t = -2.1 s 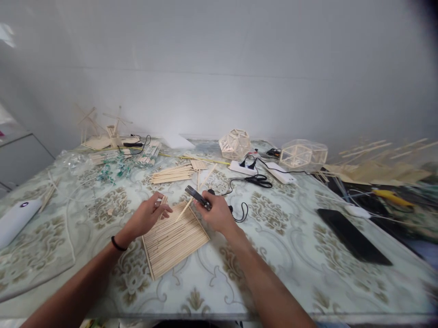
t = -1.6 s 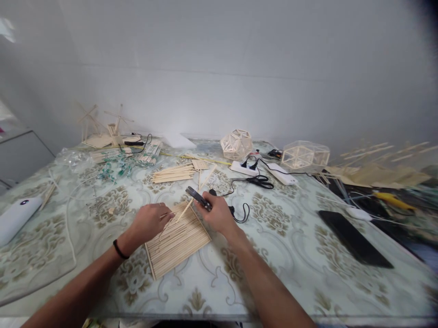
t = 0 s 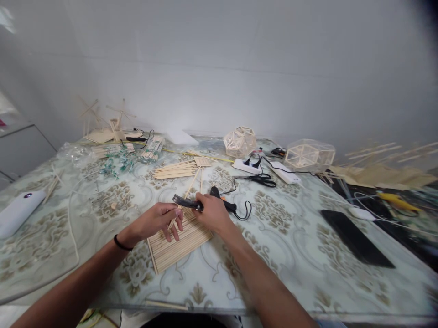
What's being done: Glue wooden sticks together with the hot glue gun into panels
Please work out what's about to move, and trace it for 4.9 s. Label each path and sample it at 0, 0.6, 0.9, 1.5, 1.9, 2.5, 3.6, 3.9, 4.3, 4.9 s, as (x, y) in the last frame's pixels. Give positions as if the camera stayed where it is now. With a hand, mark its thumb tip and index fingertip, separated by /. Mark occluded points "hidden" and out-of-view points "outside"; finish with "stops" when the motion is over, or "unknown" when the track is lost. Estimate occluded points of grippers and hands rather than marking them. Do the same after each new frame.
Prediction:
black cutting pliers: (189, 203) (200, 197) (200, 196) (194, 212) (192, 214) (195, 201) (202, 202) (212, 193) (208, 195) (208, 195)
long wooden stick: (185, 196) (190, 204) (189, 204) (196, 204) (195, 205) (184, 210) (190, 200) (192, 196) (185, 209) (188, 205)
short wooden stick: (172, 223) (177, 224) (178, 222) (176, 232) (175, 234) hidden (169, 226) (172, 230) (170, 214) (182, 210)
left hand: (184, 209)/(182, 223) (185, 217)/(186, 230) (186, 216)/(188, 227) (184, 223)/(183, 238) (184, 227)/(182, 242) (174, 213)/(169, 221) (174, 222)/(182, 195) (180, 230)/(190, 209) (180, 211)/(176, 204) (185, 213)/(186, 216)
right hand: (195, 208)/(195, 205) (200, 200)/(204, 203) (199, 201)/(206, 205) (197, 210)/(190, 203) (196, 213)/(192, 211) (196, 206)/(200, 207) (189, 207)/(192, 211) (193, 196)/(188, 201) (190, 198)/(195, 210) (187, 200)/(188, 206)

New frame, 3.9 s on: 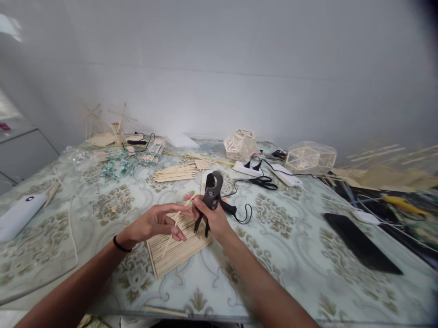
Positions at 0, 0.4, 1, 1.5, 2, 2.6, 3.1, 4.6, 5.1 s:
black cutting pliers: (211, 196) (207, 198) (207, 198) (201, 201) (209, 203) (196, 214) (167, 300) (183, 221) (190, 222)
long wooden stick: (191, 200) (185, 213) (187, 208) (186, 207) (184, 212) (184, 224) (166, 195) hidden hidden
short wooden stick: (171, 234) (170, 218) (181, 213) (183, 210) (181, 215) (182, 225) (164, 199) hidden hidden
left hand: (179, 234)/(190, 212) (180, 214)/(175, 207) (184, 216)/(185, 220) (187, 215)/(187, 222) (183, 218)/(184, 228) (185, 228)/(183, 241) (172, 198)/(169, 206) (163, 217)/(168, 222) (172, 223)/(171, 223)
right hand: (192, 199)/(187, 204) (189, 201)/(195, 213) (186, 203)/(187, 209) (181, 208)/(189, 217) (204, 202)/(201, 199) (199, 210)/(196, 212) (183, 295)/(176, 279) (193, 224)/(184, 219) (194, 232)/(192, 222)

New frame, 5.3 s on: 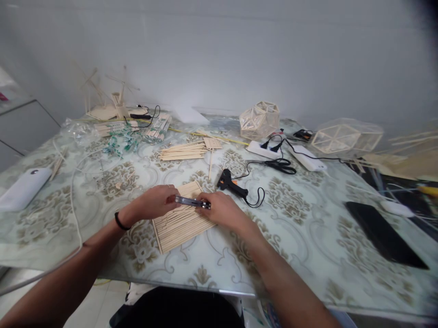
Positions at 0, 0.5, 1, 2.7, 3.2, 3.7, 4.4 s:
black cutting pliers: (194, 202) (207, 189) (284, 199) (296, 209) stops
bundle of short wooden sticks: hidden hidden hidden (193, 198) (192, 198) (190, 202) (192, 213)
left hand: (178, 202)/(176, 205) (183, 215)/(185, 203) (177, 206)/(184, 207) unknown
right hand: (199, 209)/(197, 205) (202, 195)/(204, 196) (278, 202)/(281, 207) (178, 186)/(171, 200) (171, 196)/(186, 209) (169, 202)/(188, 210) (173, 211)/(186, 223)

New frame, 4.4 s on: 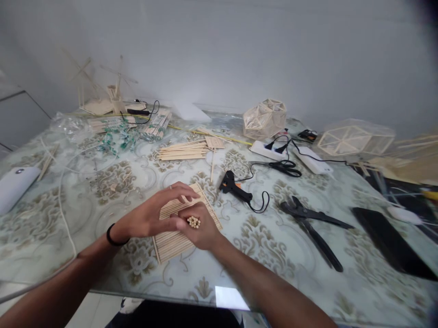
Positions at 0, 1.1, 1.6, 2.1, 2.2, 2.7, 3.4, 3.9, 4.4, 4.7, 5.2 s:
bundle of short wooden sticks: (194, 222) (185, 239) (184, 241) (196, 227) (198, 226) (204, 222) (209, 206) (208, 206) (202, 213) (199, 215) (208, 202)
left hand: (186, 221)/(200, 201) (188, 258)/(202, 205) (190, 260)/(202, 209) (188, 200)/(201, 206) (185, 191)/(198, 205) (191, 201)/(196, 210) (192, 204)/(198, 209) (191, 204)/(198, 207) (184, 196)/(193, 189) (179, 217)/(197, 214) (183, 210)/(202, 197)
right hand: (173, 219)/(187, 233) (168, 245)/(171, 241) (169, 246)/(172, 244) (175, 223)/(190, 236) (177, 221)/(197, 234) (180, 211)/(195, 230) (189, 194)/(194, 216) (187, 196)/(196, 216) (183, 202)/(193, 219) (180, 208)/(190, 222) (186, 196)/(201, 214)

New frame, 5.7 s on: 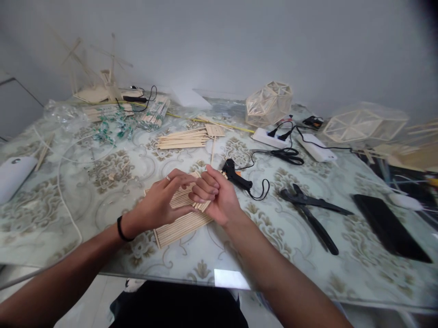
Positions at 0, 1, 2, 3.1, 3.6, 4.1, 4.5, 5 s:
bundle of short wooden sticks: (203, 201) (202, 204) (195, 212) (182, 207) (183, 198) (187, 187) (187, 185) (179, 182)
left hand: (199, 209)/(199, 183) (196, 233)/(205, 184) (178, 211)/(193, 211) (182, 207)/(190, 211) (187, 206)/(184, 217) (191, 194)/(187, 205) (191, 193)/(190, 199) (190, 187)/(180, 199)
right hand: (209, 156)/(218, 187) (180, 192)/(184, 210) (165, 212)/(160, 204) (187, 205)/(183, 202) (188, 203)/(189, 199) (200, 176)/(199, 175) (207, 168)/(208, 166) (194, 176)/(195, 178)

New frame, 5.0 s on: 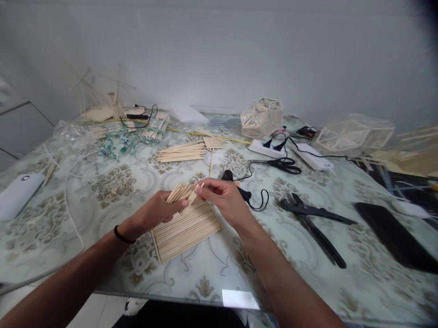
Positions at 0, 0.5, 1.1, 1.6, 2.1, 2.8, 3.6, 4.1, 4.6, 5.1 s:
bundle of short wooden sticks: (179, 195) (178, 196) (177, 194) (177, 194) (177, 195) (179, 195) (155, 189) (151, 184) (169, 208) (156, 196)
single wooden stick: (194, 194) (191, 197) (193, 190) (195, 190) (209, 178) (186, 209) hidden hidden (283, 111) (281, 105)
left hand: (189, 200)/(180, 211) (193, 200)/(192, 206) (192, 198)/(192, 198) (193, 200)/(193, 203) (191, 202)/(185, 213) (192, 200)/(185, 208) (172, 187)/(154, 198) (166, 180)/(150, 194) (176, 195)/(163, 208) (165, 184)/(155, 199)
right hand: (193, 190)/(194, 190) (190, 188)/(193, 188) (189, 188)/(188, 184) (192, 185)/(194, 190) (218, 169)/(219, 169) (183, 195)/(184, 196) (183, 202)/(184, 206) unknown

